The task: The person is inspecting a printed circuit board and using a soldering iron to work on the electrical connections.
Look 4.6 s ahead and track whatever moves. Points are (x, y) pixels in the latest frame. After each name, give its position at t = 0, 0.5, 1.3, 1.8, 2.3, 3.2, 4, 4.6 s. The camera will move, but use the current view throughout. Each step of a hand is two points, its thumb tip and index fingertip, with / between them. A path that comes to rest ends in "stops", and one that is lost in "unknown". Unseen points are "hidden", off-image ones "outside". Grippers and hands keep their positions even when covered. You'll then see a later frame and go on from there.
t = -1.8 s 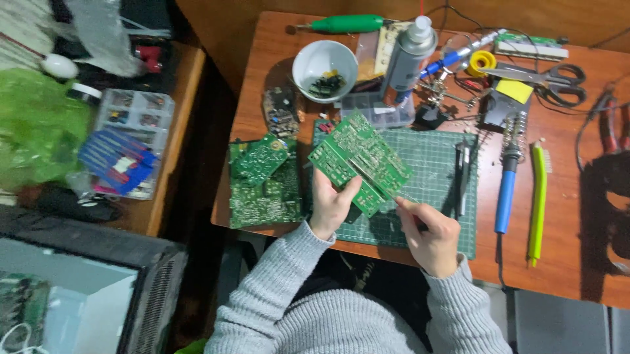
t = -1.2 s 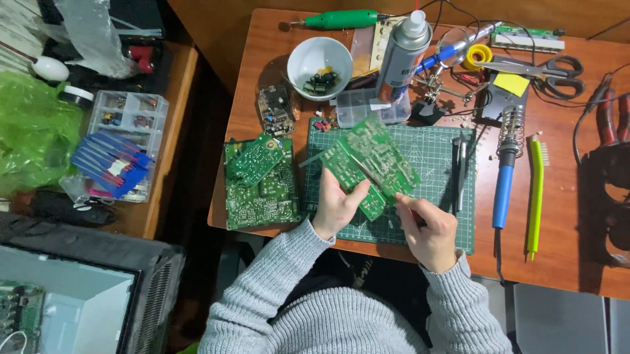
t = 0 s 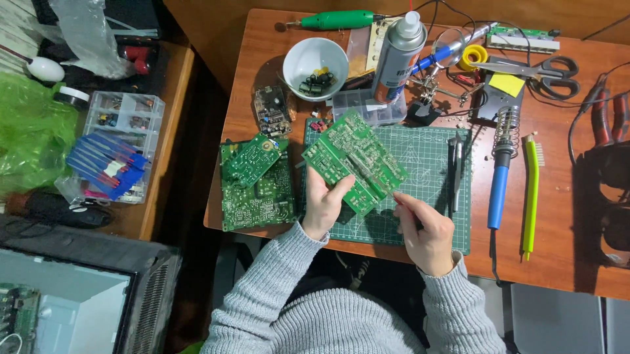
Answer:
large green circuit board: (354, 162) (355, 163) (354, 163) (357, 162) (355, 161) (355, 173) (354, 177) (349, 173)
red-handled needle file: (388, 194) (385, 193) (383, 193) (384, 193) (385, 194) (402, 192) (409, 195) (392, 196)
left hand: (349, 174)/(319, 137) (351, 177)/(322, 143) (350, 173)/(319, 137) (352, 179)/(328, 147) (351, 171)/(321, 138) (350, 172)/(314, 154) (348, 176)/(326, 148) (351, 174)/(319, 143)
right hand: (404, 207)/(395, 196) (400, 208)/(391, 196) (399, 209)/(392, 198) (397, 208)/(390, 197) (398, 208)/(389, 198) (422, 208)/(412, 196) (420, 201)/(418, 194) (402, 208)/(396, 196)

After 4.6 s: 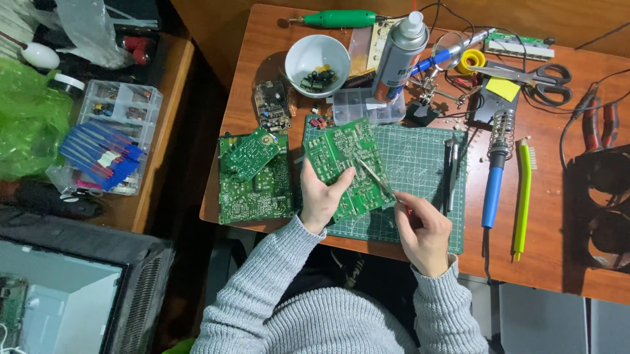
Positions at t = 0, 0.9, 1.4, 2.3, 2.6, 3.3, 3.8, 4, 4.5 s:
left hand: (350, 170)/(319, 139) (342, 172)/(308, 144) (354, 165)/(318, 134) (345, 176)/(311, 151) (351, 175)/(313, 151) (349, 175)/(317, 148) (355, 165)/(308, 149) stops

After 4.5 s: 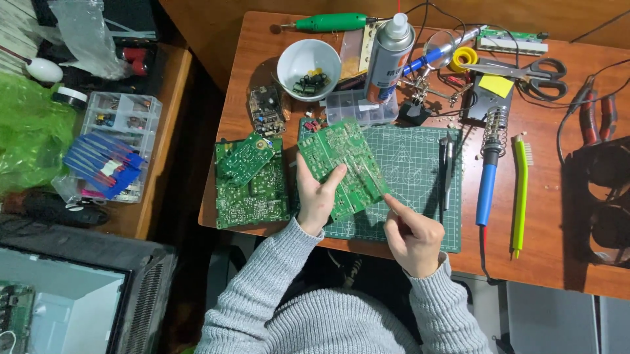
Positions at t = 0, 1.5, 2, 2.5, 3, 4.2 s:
left hand: (346, 166)/(297, 154) (339, 163)/(305, 154) (335, 160)/(299, 155) stops
right hand: (395, 215)/(386, 196) (384, 216)/(373, 194) stops

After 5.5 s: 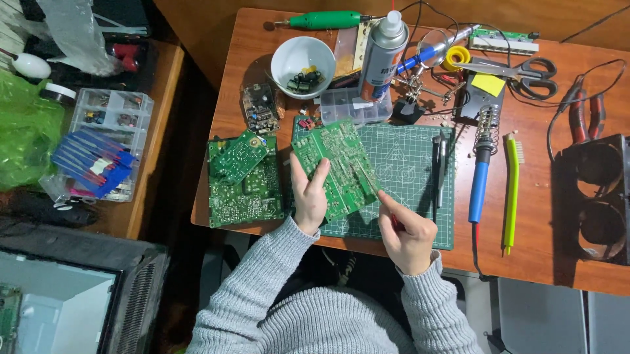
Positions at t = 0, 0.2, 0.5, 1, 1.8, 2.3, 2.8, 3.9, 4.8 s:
large green circuit board: (336, 170) (338, 171) (342, 173) (346, 175) stops
red-handled needle file: (375, 191) (381, 190) (387, 188) stops
left hand: (326, 156)/(290, 151) (334, 165)/(293, 152) (339, 179)/(311, 146) (344, 187)/(311, 148) (348, 185)/(313, 149) (358, 181)/(303, 146) (357, 182)/(305, 145) (357, 184)/(306, 145) (354, 186)/(312, 150)

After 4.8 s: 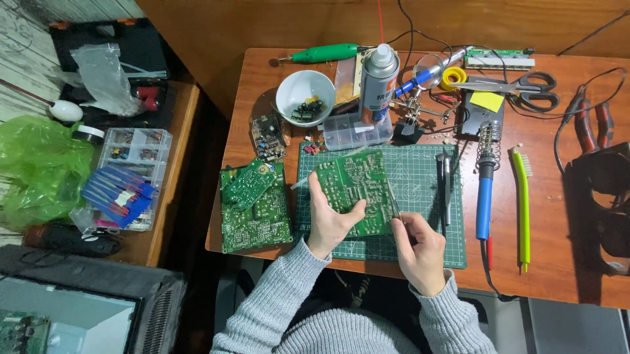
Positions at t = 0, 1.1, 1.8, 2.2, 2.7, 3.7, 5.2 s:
red-handled needle file: (396, 208) (395, 208) (386, 201) (383, 192) (384, 194) (384, 215) (376, 213)
left hand: (361, 208)/(319, 174) (349, 199)/(318, 173) (356, 199)/(316, 169) (357, 205)/(328, 176) (359, 207)/(334, 176) (346, 188)/(301, 164) (345, 203)/(302, 181)
right hand: (397, 222)/(391, 222) (399, 220)/(394, 218) (381, 214)/(380, 212) (374, 207)/(380, 207) (378, 209)/(384, 208) (396, 230)/(388, 215) (390, 232)/(380, 213)

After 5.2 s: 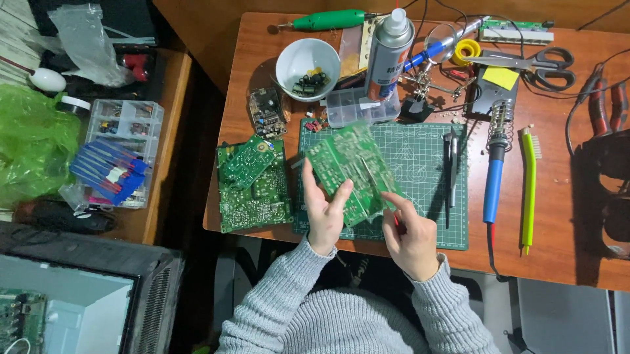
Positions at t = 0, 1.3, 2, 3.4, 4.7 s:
large green circuit board: (351, 174) (350, 175) (345, 175) (352, 182) (347, 145)
red-handled needle file: (380, 195) (376, 191) (393, 182) (405, 216) (405, 216)
blue-handled soldering iron: hidden hidden hidden (497, 188) (444, 209)
left hand: (348, 183)/(302, 159) (346, 184)/(303, 156) (343, 188)/(299, 160) (347, 185)/(311, 159) (349, 184)/(323, 141)
right hand: (392, 213)/(384, 194) (390, 211)/(377, 196) (407, 205)/(402, 187) (504, 197)/(510, 165) (453, 219)/(446, 191)

